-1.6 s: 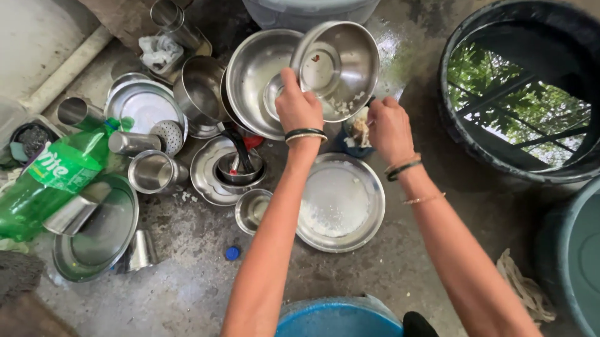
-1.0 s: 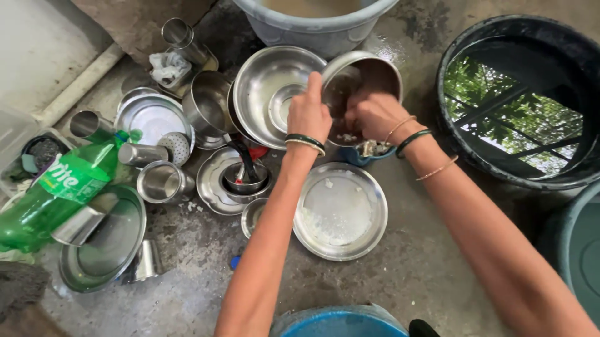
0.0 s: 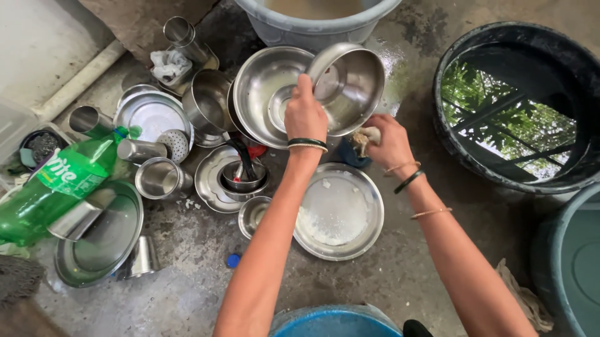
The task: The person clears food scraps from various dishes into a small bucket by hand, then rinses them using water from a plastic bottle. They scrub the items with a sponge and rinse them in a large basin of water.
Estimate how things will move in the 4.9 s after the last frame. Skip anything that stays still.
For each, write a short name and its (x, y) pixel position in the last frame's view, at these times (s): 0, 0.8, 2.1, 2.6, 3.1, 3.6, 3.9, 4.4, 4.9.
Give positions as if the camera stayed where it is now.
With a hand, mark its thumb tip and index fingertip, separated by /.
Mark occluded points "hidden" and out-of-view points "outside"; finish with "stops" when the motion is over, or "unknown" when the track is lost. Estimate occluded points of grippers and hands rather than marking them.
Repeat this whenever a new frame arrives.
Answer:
medium steel bowl: (343, 88) (293, 43) (330, 10) (335, 31) (332, 43) (309, 19) (333, 95) (319, 78) (386, 81)
grey plastic basin: (317, 19) outside (344, 25) stops
left hand: (313, 98)/(308, 85) (274, 79)/(266, 81) (309, 42)/(293, 38) (331, 63)/(322, 40) (332, 69)/(322, 32) (309, 65)/(263, 49) (276, 112)/(299, 106) (311, 110)/(280, 80) (350, 106)/(340, 54)
right hand: (373, 136)/(372, 123) (344, 58)/(342, 23) (362, 44)/(358, 40) (343, 47)/(369, 44) (344, 43)/(350, 30) (337, 30)/(341, 25) (369, 99)/(356, 106) (369, 107)/(357, 114) (382, 94)/(367, 96)

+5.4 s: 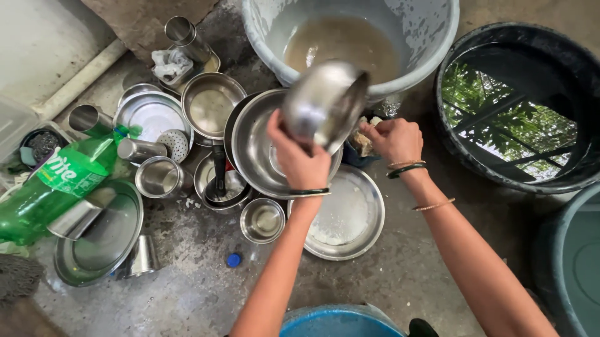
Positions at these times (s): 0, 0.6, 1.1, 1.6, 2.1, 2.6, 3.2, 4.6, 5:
medium steel bowl: (325, 106) (284, 134) (268, 120) (275, 165) (256, 97) (247, 86) stops
large steel bowl: (267, 145) (267, 145) (267, 145) (278, 149) (267, 84) (263, 78) stops
grey plastic basin: (350, 36) (358, 36) (337, 34) (346, 32) stops
small blue scrap bucket: (362, 145) (362, 145) (362, 145) (364, 154) (369, 148) (364, 129) stops
left hand: (315, 144)/(283, 111) (282, 153)/(287, 158) (289, 162)/(265, 155) (279, 190)/(270, 195) (269, 128)/(263, 131) (264, 119)/(257, 129) (318, 222)/(315, 210) (324, 257)/(319, 259) (327, 266)/(321, 266)
right hand: (361, 131)/(377, 131) (373, 73)/(375, 42) (364, 57)/(370, 13) (375, 164)/(400, 153) (383, 157)/(377, 153) (371, 159)/(370, 164) (321, 195)/(318, 192) (361, 204)/(356, 190) (389, 186)/(390, 183)

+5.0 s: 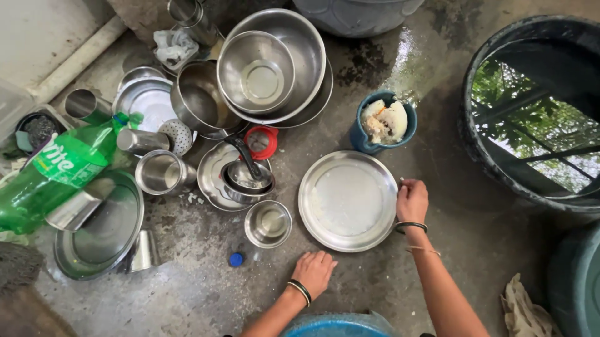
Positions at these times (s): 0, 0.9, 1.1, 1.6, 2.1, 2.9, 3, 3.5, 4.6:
left hand: (333, 263)/(327, 263) (359, 189)/(342, 153) (367, 172)/(327, 136) (366, 164)/(332, 145) (339, 200)/(347, 172) (345, 194)/(345, 175) (344, 191)/(345, 172) (342, 188)/(345, 171) (340, 184)/(343, 167)
right hand: (402, 184)/(403, 181) (388, 188)/(397, 174) (363, 191)/(392, 165) (354, 173)/(372, 165) (338, 209)/(347, 171) (343, 193)/(345, 166) (344, 190)/(346, 166) (351, 191)/(357, 167) (350, 190)/(352, 164)

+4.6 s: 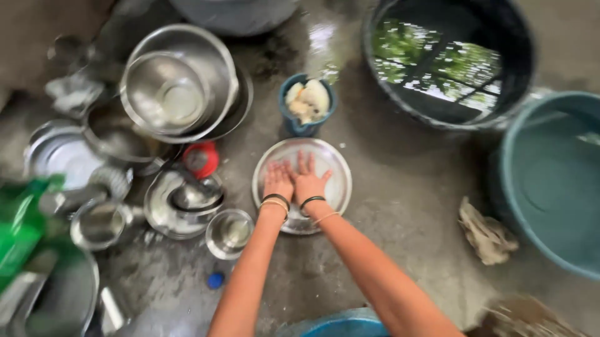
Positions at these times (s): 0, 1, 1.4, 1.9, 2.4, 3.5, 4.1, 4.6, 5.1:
left hand: (285, 182)/(281, 164) (295, 206)/(282, 191) (298, 208)/(285, 193) (282, 201)/(268, 186) (280, 212)/(266, 197) (237, 221)/(236, 214) (235, 211)/(225, 200) (235, 207)/(224, 195) (236, 208)/(226, 195)
right hand: (292, 186)/(284, 160) (281, 176)/(278, 171) (287, 176)/(281, 171) (285, 170)/(275, 164) (275, 178)/(267, 173) (222, 196)/(205, 189) (228, 178)/(216, 174) (233, 184)/(220, 178) (236, 186)/(224, 183)

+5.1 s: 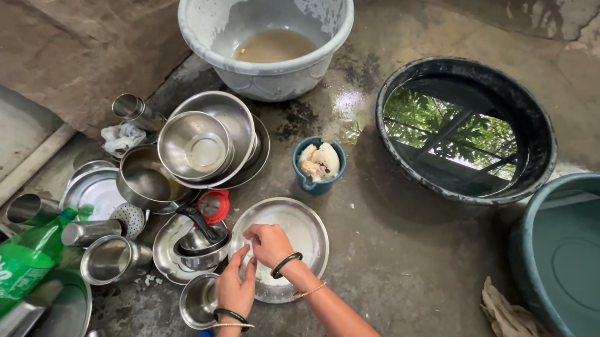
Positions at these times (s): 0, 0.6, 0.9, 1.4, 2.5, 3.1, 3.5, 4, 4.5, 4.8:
green Sprite bottle: (26, 262) (26, 262) (26, 262) (26, 262) (26, 262) (26, 262) (26, 262) (26, 262) (26, 262) outside
left hand: (254, 260)/(246, 246) (256, 263)/(246, 248) (272, 269)/(249, 241) (277, 268)/(254, 241) (234, 272)/(204, 246) (126, 308)/(70, 296) outside outside outside outside
right hand: (256, 238)/(246, 234) (264, 244)/(256, 239) (270, 246)/(271, 234) (281, 246)/(282, 219) (231, 254)/(230, 223) (121, 294)/(101, 258) (20, 334)/outside outside outside outside

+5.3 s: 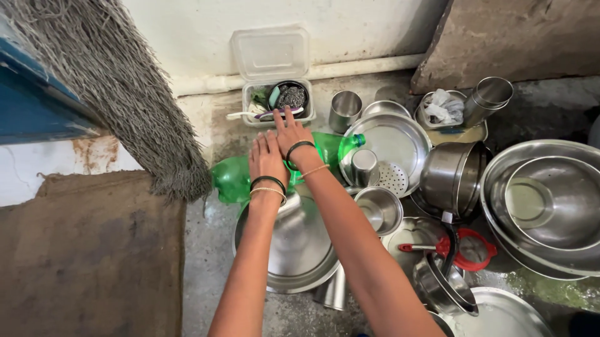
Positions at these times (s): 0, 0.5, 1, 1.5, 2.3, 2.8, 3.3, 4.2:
green Sprite bottle: (281, 167) (292, 185) (296, 268) stops
clear plastic soap box: (274, 78) (262, 119) (282, 163) (289, 176) (287, 180) stops
green scrub pad: (259, 96) (259, 96) (259, 96) (259, 96) (303, 255) (323, 254) outside outside
left hand: (279, 156)/(268, 130) (279, 164)/(264, 141) (277, 217)/(262, 186) (279, 216)/(266, 194) (279, 221)/(267, 197) (283, 208)/(283, 198) (306, 229)/(301, 217) outside/(489, 327)
right hand: (270, 131)/(278, 109) (281, 156)/(287, 141) (293, 215)/(303, 201) (306, 233)/(311, 217) (309, 242)/(314, 215) (310, 241)/(316, 214) (338, 231)/(340, 210) outside/(518, 333)

